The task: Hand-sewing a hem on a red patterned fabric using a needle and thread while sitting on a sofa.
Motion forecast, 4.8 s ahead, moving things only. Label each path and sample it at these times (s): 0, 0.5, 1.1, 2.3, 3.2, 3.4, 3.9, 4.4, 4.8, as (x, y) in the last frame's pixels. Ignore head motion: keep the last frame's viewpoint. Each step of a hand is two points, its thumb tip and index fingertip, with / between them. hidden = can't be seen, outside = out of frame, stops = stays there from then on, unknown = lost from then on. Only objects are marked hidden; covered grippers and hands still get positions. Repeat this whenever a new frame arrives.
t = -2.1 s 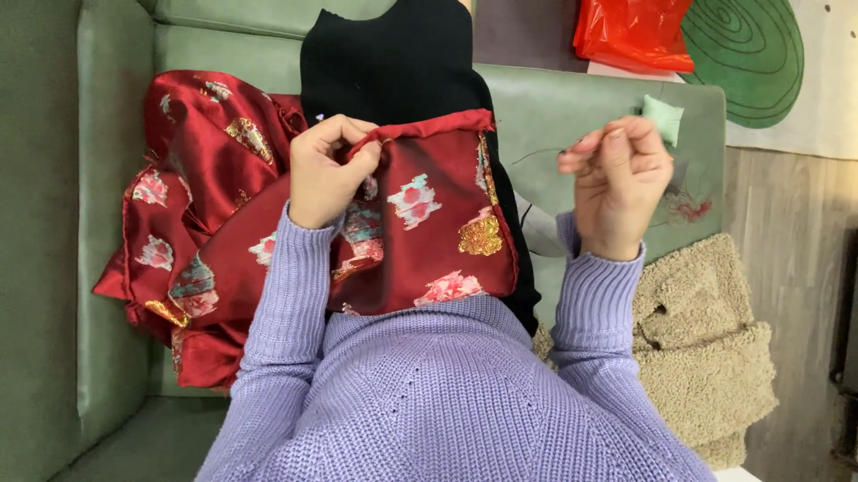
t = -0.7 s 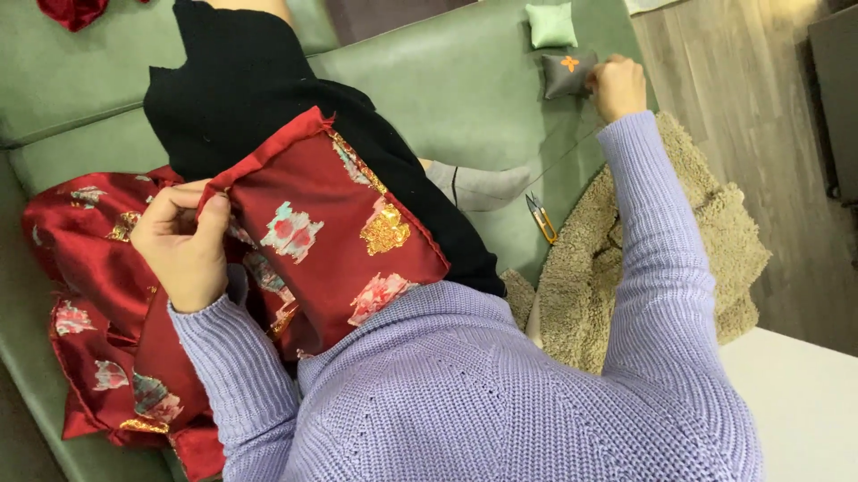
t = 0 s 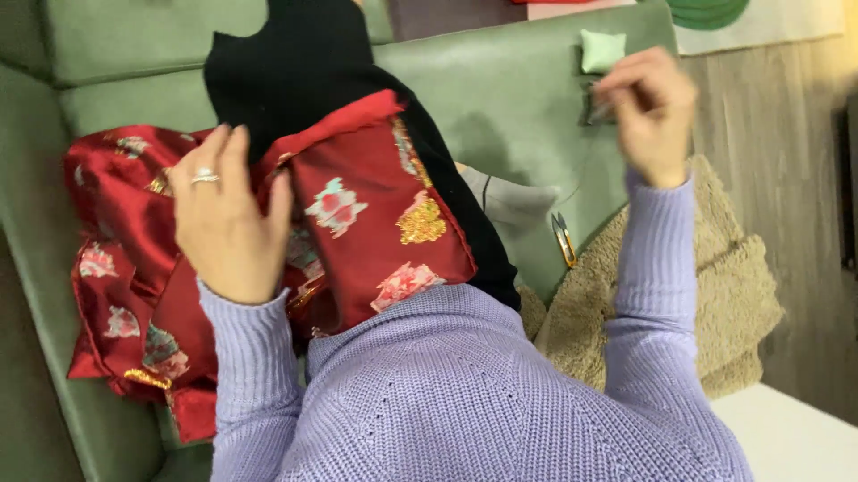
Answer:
red patterned satin fabric: (295, 248) (213, 261) (272, 245) (181, 279) (170, 259) (170, 259) (174, 258) (184, 255) (185, 255)
sewing needle with thread: hidden (393, 94) (343, 68) (343, 53) hidden hidden (366, 115) stops
left hand: (274, 167)/(240, 131) (310, 150)/(310, 120) (279, 147)/(277, 117) (278, 125)/(261, 107) (286, 173)/(302, 150) (285, 169)/(309, 140) (288, 144)/(344, 118) (303, 143)/(357, 118) (312, 145)/(359, 116)
right hand: (613, 81)/(600, 93) (402, 142)/(392, 102) (353, 105)/(347, 92) (345, 84)/(350, 78) (370, 104)/(370, 111) (370, 110)/(368, 115) (389, 107)/(370, 120) (392, 93)/(383, 105) (409, 91)/(374, 107)

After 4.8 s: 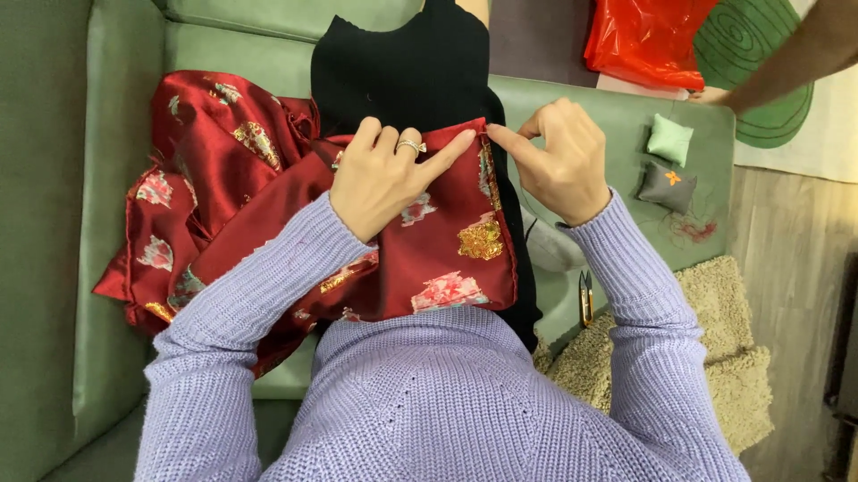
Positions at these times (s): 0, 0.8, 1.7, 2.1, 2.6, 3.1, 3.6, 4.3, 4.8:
red patterned satin fabric: (275, 208) (273, 213) (307, 227) (328, 225) (324, 231) (326, 229) (307, 235) (286, 236) (289, 231)
sewing needle with thread: (484, 133) hidden hidden hidden hidden (510, 158) (515, 176) (511, 184) (499, 198)
left hand: (415, 143)/(472, 131) (392, 151)/(405, 152) (431, 149)/(414, 156) (466, 163)/(453, 166) (482, 179)/(471, 185) (474, 179)/(466, 190) (456, 177)/(451, 183) (454, 186)/(448, 190) (465, 196)/(465, 196)
right hand: (527, 124)/(489, 128) (521, 129)/(494, 129) (499, 129)/(495, 138) (499, 132)/(496, 136) (506, 142)/(506, 150) (517, 164)/(527, 163) (519, 173)/(538, 180) (507, 185)/(532, 189) (496, 199)/(524, 201)

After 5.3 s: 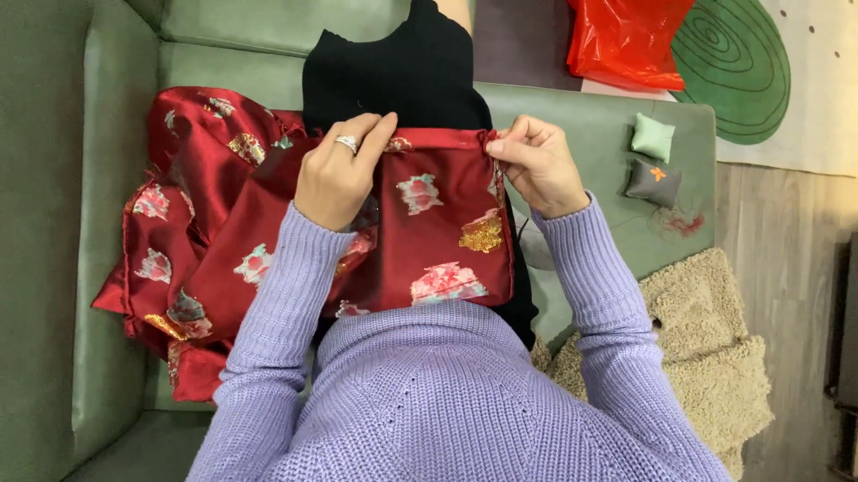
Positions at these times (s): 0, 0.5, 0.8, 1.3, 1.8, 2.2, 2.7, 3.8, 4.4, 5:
red patterned satin fabric: (275, 228) (261, 222) (261, 214) (258, 222) (274, 230) (278, 234) (281, 236) (290, 242) (291, 243) (289, 236)
sewing needle with thread: (487, 145) (501, 126) (500, 122) (498, 124) (490, 130) (467, 152) (474, 163) (451, 178) (449, 180) (826, 417)
left hand: (377, 132)/(391, 118) (391, 133)/(400, 121) (391, 135)/(404, 124) (401, 129)/(403, 122) (424, 130)/(404, 116) (440, 183)/(431, 185) (438, 185)/(431, 182) (442, 178)/(438, 181) (442, 181)/(430, 187) (386, 158)/(375, 171)
right hand: (489, 147)/(506, 150) (505, 127)/(518, 134) (506, 125)/(518, 133) (501, 122)/(518, 130) (492, 127)/(509, 136) (473, 148)/(489, 154) (482, 162)/(502, 173) (465, 183)/(466, 174) (455, 187)/(458, 192) (788, 386)/(767, 400)

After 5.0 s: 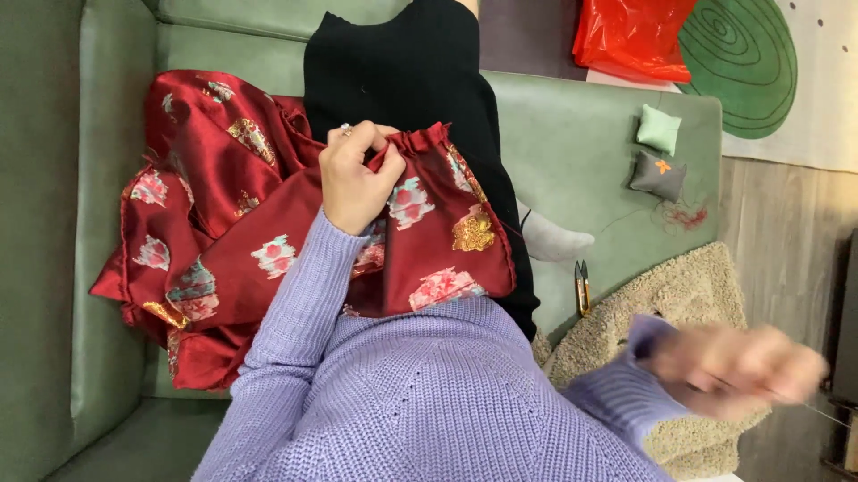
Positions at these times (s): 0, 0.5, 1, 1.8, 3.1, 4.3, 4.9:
red patterned satin fabric: (288, 228) (291, 229) (292, 230) (295, 228) (246, 218) (232, 218) (233, 218)
sewing needle with thread: (828, 416) hidden hidden hidden (446, 142) (405, 161) (370, 167)
left hand: (388, 149)/(377, 162) (386, 145)/(378, 158) (391, 144)/(383, 162) (448, 151)/(439, 149) (320, 128)/(344, 115) (326, 121)/(341, 128) (324, 127)/(339, 131)
right hand: (791, 384)/(770, 399) outside outside (522, 145)/(528, 144) (456, 144)/(460, 143) (420, 162)/(432, 170) (383, 170)/(403, 179)

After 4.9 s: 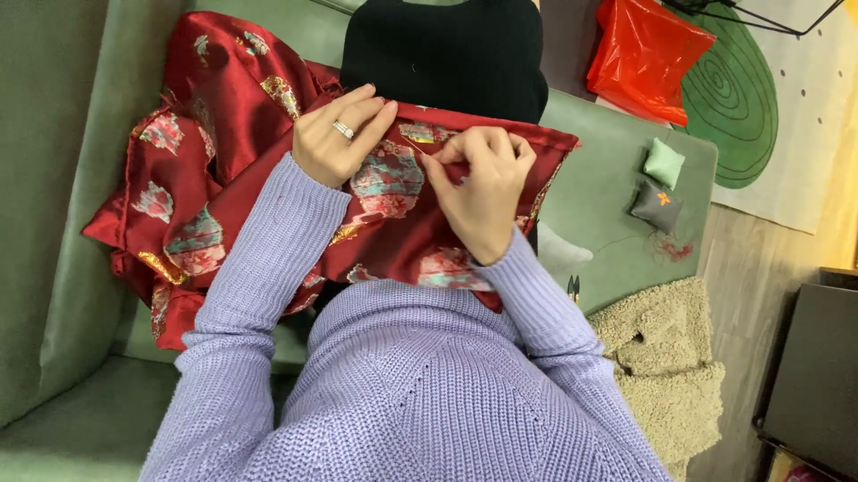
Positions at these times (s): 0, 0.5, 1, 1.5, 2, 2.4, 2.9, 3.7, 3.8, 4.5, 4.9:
red patterned satin fabric: (268, 174) (268, 177) (278, 178) (290, 185) (276, 182) (281, 182) (282, 182) (295, 185) stops
sewing needle with thread: (416, 147) (470, 144) (489, 142) (507, 133) (490, 136) (476, 134) (458, 142) (484, 173) (488, 173) (495, 181) (488, 180)
left hand: (377, 97)/(393, 105) (380, 95)/(396, 103) (409, 95)/(415, 106) (449, 121)/(440, 119) (413, 126)/(402, 137) (421, 115)/(404, 125) (435, 150)/(426, 148) (451, 174)/(440, 173) (451, 173)/(442, 175) (441, 170)/(437, 169) (449, 188)/(451, 184)
right hand: (426, 152)/(448, 164) (477, 148)/(481, 176) (513, 140)/(510, 150) (526, 131)/(523, 127) (519, 129)/(505, 132) (501, 127)/(488, 133) (471, 136)/(500, 146) (498, 169)/(542, 191) (501, 169)/(544, 193) (504, 174)/(550, 214) (499, 173)/(536, 211)

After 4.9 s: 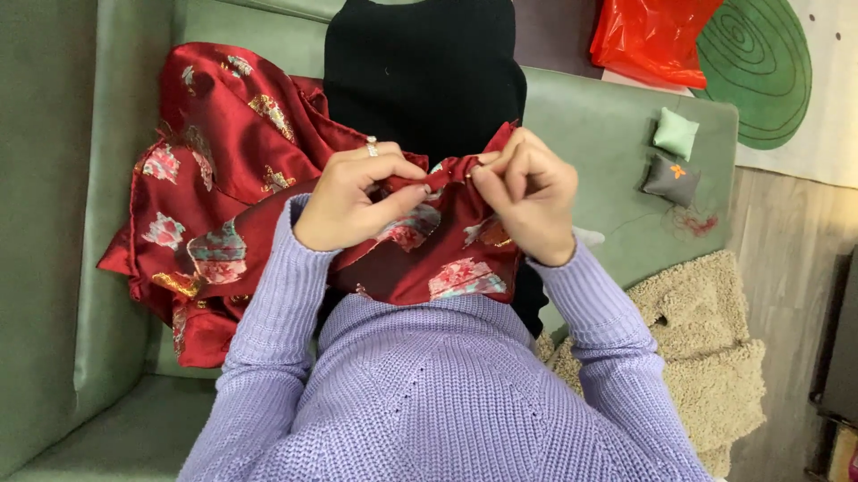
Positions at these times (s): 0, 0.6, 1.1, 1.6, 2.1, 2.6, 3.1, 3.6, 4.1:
red patterned satin fabric: (275, 204) (278, 204) (286, 203) (296, 207) (268, 207) (275, 205) (361, 222) (395, 193) (365, 204)
sewing needle with thread: (466, 174) (476, 186) (458, 183) hidden hidden hidden hidden hidden (534, 122)
left hand: (425, 187)/(427, 182) (433, 192)/(438, 188) (451, 193)/(451, 193) (430, 165)/(427, 172) (364, 153)/(355, 164) (382, 155)/(372, 168) (398, 188)/(398, 188) (370, 130)/(388, 129) (381, 112)/(385, 107)
right hand: (478, 165)/(519, 200) (481, 179)/(536, 191) (466, 174)/(508, 197) (467, 231)/(467, 238) (841, 432)/(779, 426) outside/(828, 325) (527, 193)/(525, 184) (715, 182)/(717, 183) (545, 112)/(546, 112)

